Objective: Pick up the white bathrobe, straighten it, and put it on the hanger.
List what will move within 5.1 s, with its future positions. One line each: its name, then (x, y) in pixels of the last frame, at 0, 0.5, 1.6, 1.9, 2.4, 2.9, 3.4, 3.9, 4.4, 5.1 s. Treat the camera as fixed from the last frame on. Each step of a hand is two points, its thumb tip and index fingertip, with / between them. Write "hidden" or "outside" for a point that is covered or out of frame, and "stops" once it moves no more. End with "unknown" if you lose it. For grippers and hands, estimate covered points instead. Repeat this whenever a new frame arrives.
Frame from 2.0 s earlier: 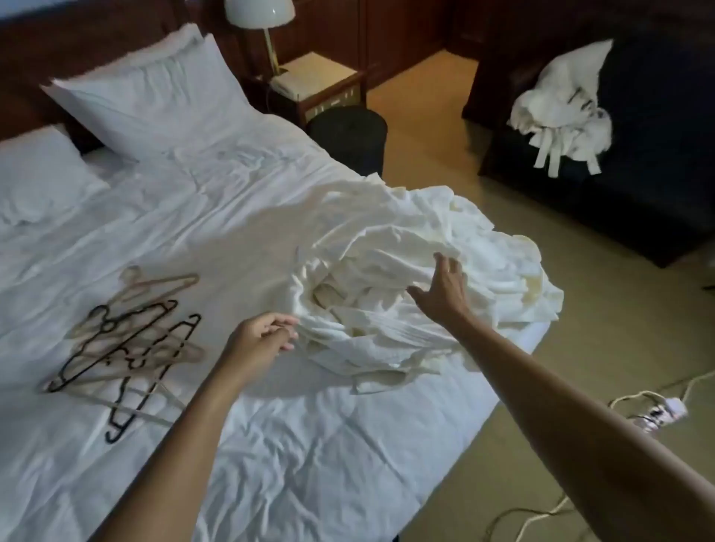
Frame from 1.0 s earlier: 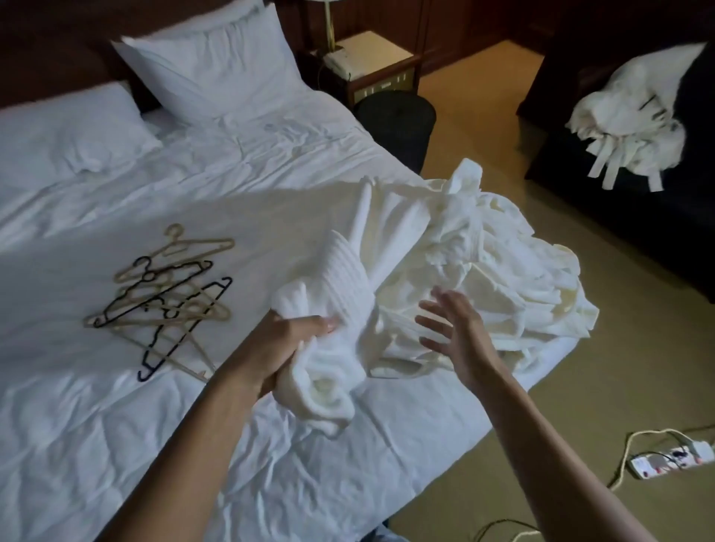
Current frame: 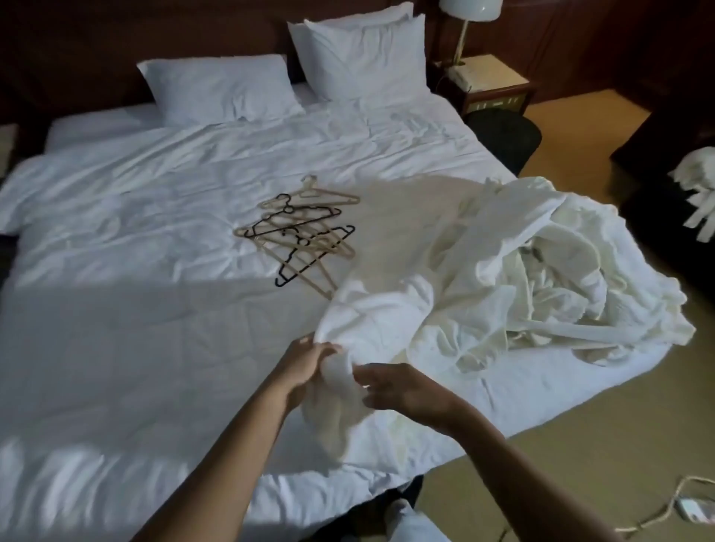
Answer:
white bathrobe: (385, 346) (335, 392) (367, 408) (371, 394) (365, 398) (359, 400) (356, 395) (338, 393) (339, 406) (351, 298)
left hand: (344, 347)/(344, 341) (182, 427)/(170, 426) (320, 498)/(324, 496) (325, 431)/(307, 415) (265, 402)/(266, 400) (244, 405)/(220, 391) (330, 449)/(320, 447) (285, 382)/(296, 388) (305, 353)/(315, 342) (132, 103)/(140, 91)
right hand: (368, 400)/(356, 386) (398, 376)/(419, 356) (425, 429)/(395, 418) (405, 364)/(426, 354) (433, 363)/(433, 350) (435, 343)/(459, 333) (403, 337)/(409, 320) (344, 435)/(319, 403) (378, 446)/(375, 397) (473, 85)/(481, 57)

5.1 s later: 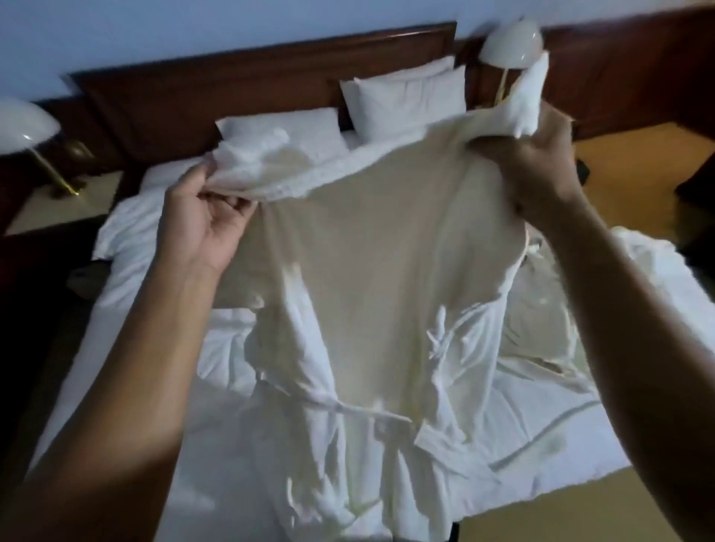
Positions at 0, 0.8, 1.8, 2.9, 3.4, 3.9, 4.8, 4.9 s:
white bathrobe: (374, 313) (355, 339) (355, 375) (381, 323) (316, 249) (337, 276) (368, 353) (371, 360)
left hand: (221, 162)/(227, 154) (283, 208)/(273, 215) (322, 277)/(301, 273) (343, 254)/(355, 241) (236, 103)/(232, 96) (240, 184)/(238, 175) (299, 295)/(301, 298) (302, 308)/(302, 306)
right hand: (474, 140)/(481, 118) (464, 273)/(471, 261) (417, 292)/(409, 275) (389, 268)/(368, 221) (339, 127)/(342, 122) (374, 140)/(391, 135) (382, 288)/(381, 280) (382, 300)/(382, 293)

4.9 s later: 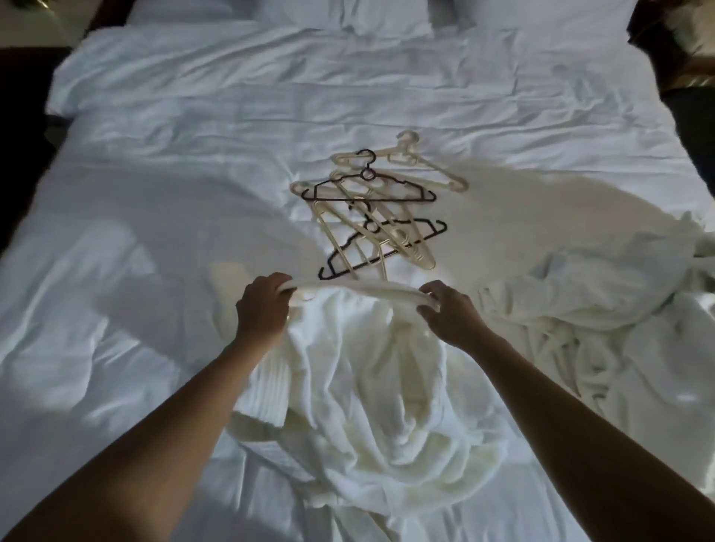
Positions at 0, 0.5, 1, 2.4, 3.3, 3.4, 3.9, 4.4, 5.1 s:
white bathrobe: (374, 408) (366, 373) (365, 372) (366, 450) (372, 480) (366, 477) (361, 464) (367, 454) (368, 460)
beige plastic hanger: (388, 220) (372, 216) (380, 254) (350, 464) (328, 510) (347, 493) (352, 447) (401, 387) (374, 389)
left hand: (289, 291)/(292, 285) (292, 301)/(291, 308) (283, 294)/(288, 303) (297, 356)/(313, 362) (328, 411)/(343, 409) (321, 406)/(331, 392) (290, 350)/(296, 339) (295, 362)/(293, 345) (300, 406)/(279, 376)
right hand: (419, 310)/(423, 295) (399, 257)/(414, 240) (423, 303)/(418, 269) (349, 421)/(348, 424) (339, 441)/(339, 446) (358, 423)/(352, 424) (343, 427)/(359, 411) (392, 376)/(398, 363) (367, 378)/(380, 381)

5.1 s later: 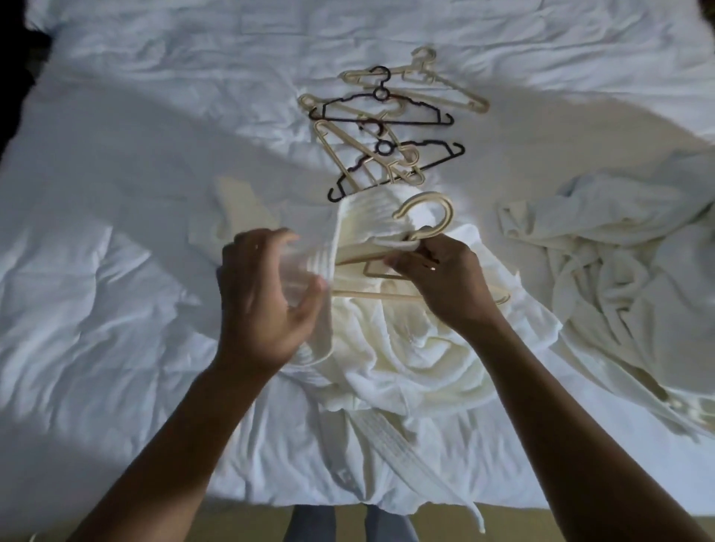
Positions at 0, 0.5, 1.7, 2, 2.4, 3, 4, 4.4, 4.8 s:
white bathrobe: (391, 335) (385, 338) (402, 335) (400, 325) (394, 336) (404, 250) (391, 208) (397, 235) (407, 248)
beige plastic hanger: (397, 266) (373, 295) (349, 239) (362, 227) (394, 234) (409, 95) (393, 94) stops
left hand: (319, 278)/(295, 246) (323, 322)/(308, 312) (314, 250)/(308, 268) (327, 236)/(323, 250) (353, 231)/(350, 231) (325, 222)/(334, 211) (342, 253)/(311, 244) (404, 347)/(367, 335) (375, 334)/(377, 332)
right hand: (389, 256)/(401, 264) (449, 271)/(450, 222) (489, 284)/(493, 276) (439, 324)/(437, 309) (431, 249)/(459, 204) (450, 89)/(467, 79) (484, 197)/(515, 192) (422, 322)/(451, 310) (497, 284)/(509, 281)

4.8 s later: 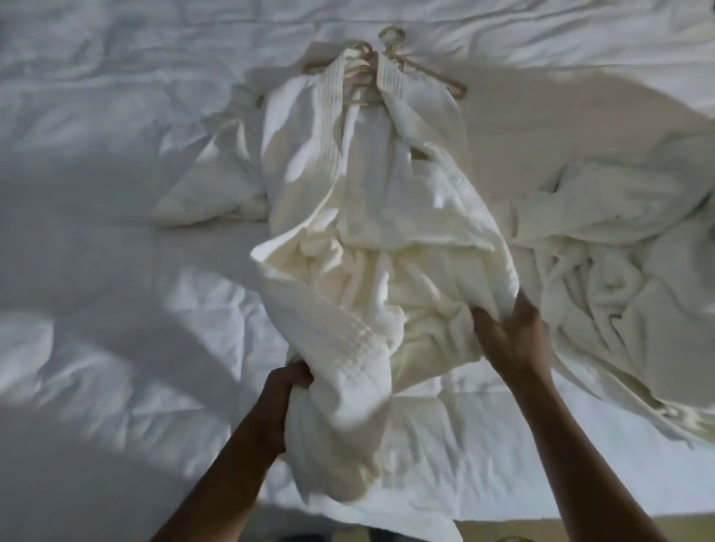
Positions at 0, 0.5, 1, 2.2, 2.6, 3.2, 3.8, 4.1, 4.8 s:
white bathrobe: (374, 279) (351, 312) (339, 345) (357, 350) (357, 324) (370, 304) (380, 294) (370, 293) (355, 286)
beige plastic hanger: (360, 82) (360, 82) (360, 82) (360, 82) (360, 82) (360, 82) (360, 82) (360, 82) (371, 172)
left hand: (339, 390)/(344, 381) (285, 397)/(283, 420) (220, 452)/(237, 468) (319, 379)/(300, 337) (312, 310)/(308, 315) (354, 297)/(344, 297) (350, 298)/(324, 276) (334, 338)/(338, 331) (214, 234)/(199, 226)
right hand: (476, 311)/(490, 303) (407, 369)/(427, 365) outside/(437, 525) (429, 308)/(477, 290) (356, 392)/(348, 354) (511, 192)/(514, 199) (428, 264)/(439, 242) (404, 271)/(391, 264) (369, 158)/(373, 134)

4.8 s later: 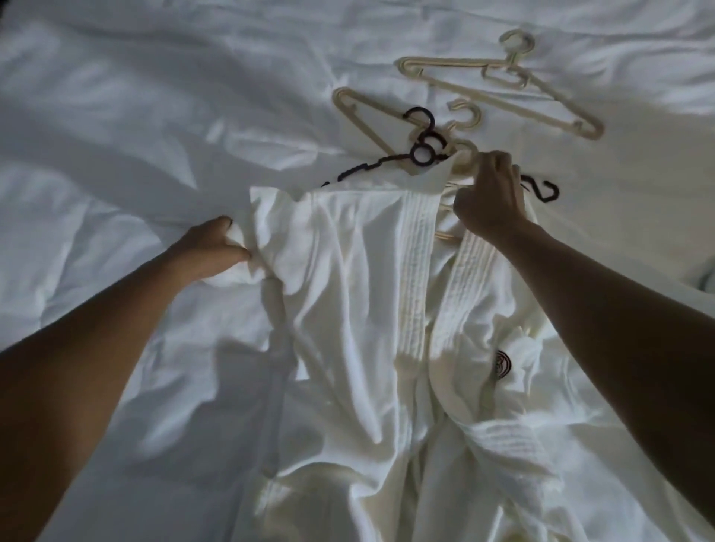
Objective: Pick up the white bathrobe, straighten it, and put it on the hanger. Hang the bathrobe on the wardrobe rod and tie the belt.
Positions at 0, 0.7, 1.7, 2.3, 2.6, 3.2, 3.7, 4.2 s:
left hand: (254, 258)/(237, 241) (248, 306)/(228, 284) unknown
right hand: (471, 199)/(479, 167) (479, 148)/(483, 147) unknown

